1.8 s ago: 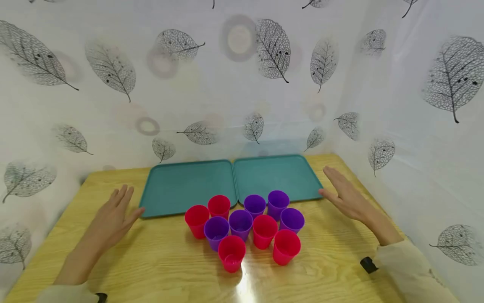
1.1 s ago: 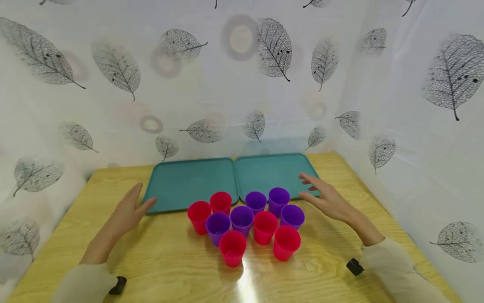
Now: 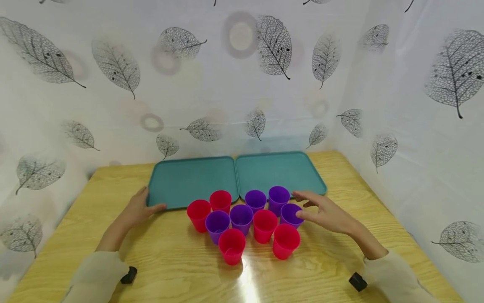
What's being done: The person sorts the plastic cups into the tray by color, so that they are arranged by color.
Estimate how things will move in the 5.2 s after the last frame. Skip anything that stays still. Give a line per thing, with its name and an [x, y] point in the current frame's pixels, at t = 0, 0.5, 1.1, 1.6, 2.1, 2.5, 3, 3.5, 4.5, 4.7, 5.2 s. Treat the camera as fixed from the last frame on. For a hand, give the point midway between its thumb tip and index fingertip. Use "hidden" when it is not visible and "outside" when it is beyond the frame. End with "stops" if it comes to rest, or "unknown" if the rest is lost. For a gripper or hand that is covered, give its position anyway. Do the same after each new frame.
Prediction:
purple plastic cup: [290, 216] [290, 216] [291, 217] [295, 216] [319, 193] [312, 177] [289, 153] [264, 142] [226, 147] [223, 152] [220, 161]
right hand: [294, 203] [296, 213] [293, 216] [297, 215] [322, 191] [314, 170] [291, 148] [264, 137] [225, 143] [223, 148] [220, 156]

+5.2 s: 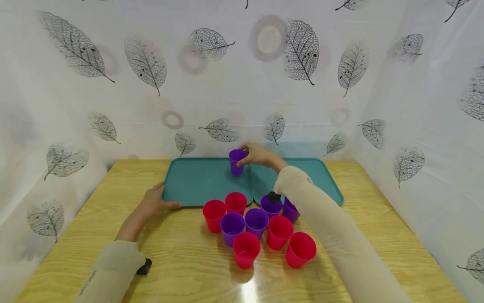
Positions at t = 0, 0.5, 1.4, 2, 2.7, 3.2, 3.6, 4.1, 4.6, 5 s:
purple plastic cup: [290, 211] [290, 211] [290, 211] [290, 211] [290, 211] [290, 211] [290, 211] [296, 207] [296, 208] [302, 199]
right hand: [237, 158] [237, 161] [263, 139] [292, 159] [302, 189] [302, 197] [300, 200] [298, 201] [295, 204] [301, 195]

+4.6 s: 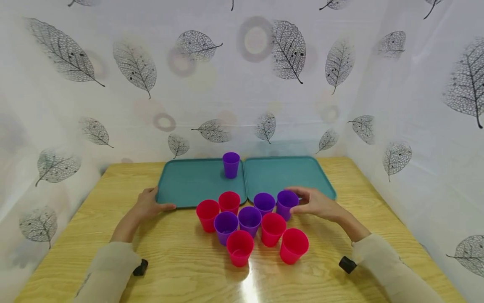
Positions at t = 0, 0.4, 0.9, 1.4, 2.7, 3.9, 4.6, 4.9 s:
purple plastic cup: [287, 205] [292, 196] [288, 179] [272, 165] [235, 150] [202, 152] [200, 163] [200, 165]
right hand: [287, 201] [293, 192] [289, 174] [273, 159] [232, 143] [200, 145] [199, 157] [198, 159]

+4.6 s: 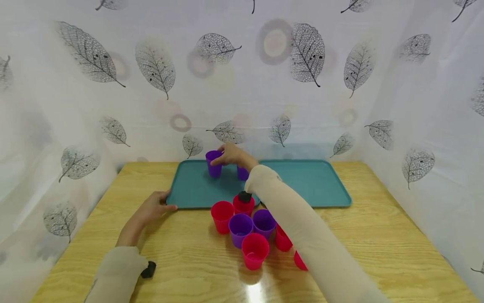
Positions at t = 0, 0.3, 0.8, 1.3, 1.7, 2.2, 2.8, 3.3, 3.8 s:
right hand: [213, 157] [213, 160] [213, 157] [234, 132] [267, 136] [292, 172] [288, 198] [279, 205] [277, 204]

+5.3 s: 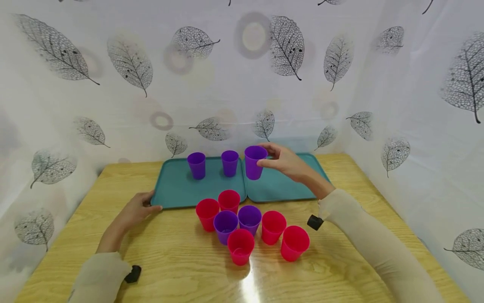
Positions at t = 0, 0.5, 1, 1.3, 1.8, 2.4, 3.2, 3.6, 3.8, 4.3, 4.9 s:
purple plastic cup: [255, 162] [230, 157] [217, 162] [214, 167] [210, 172] [211, 176] stops
right hand: [255, 156] [231, 153] [215, 156] [213, 161] [208, 166] [210, 172] [212, 172] [222, 168] [232, 167] [255, 182] [256, 205]

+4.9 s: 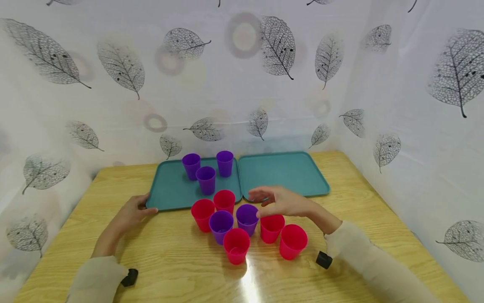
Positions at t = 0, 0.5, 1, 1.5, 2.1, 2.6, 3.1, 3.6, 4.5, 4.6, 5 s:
purple plastic cup: [247, 218] [247, 218] [247, 218] [247, 218] [248, 215] [252, 198] [255, 176] [248, 167] [230, 175] stops
right hand: [251, 204] [250, 213] [246, 217] [243, 217] [244, 214] [251, 194] [254, 171] [247, 161] [228, 170] [228, 172] [228, 174]

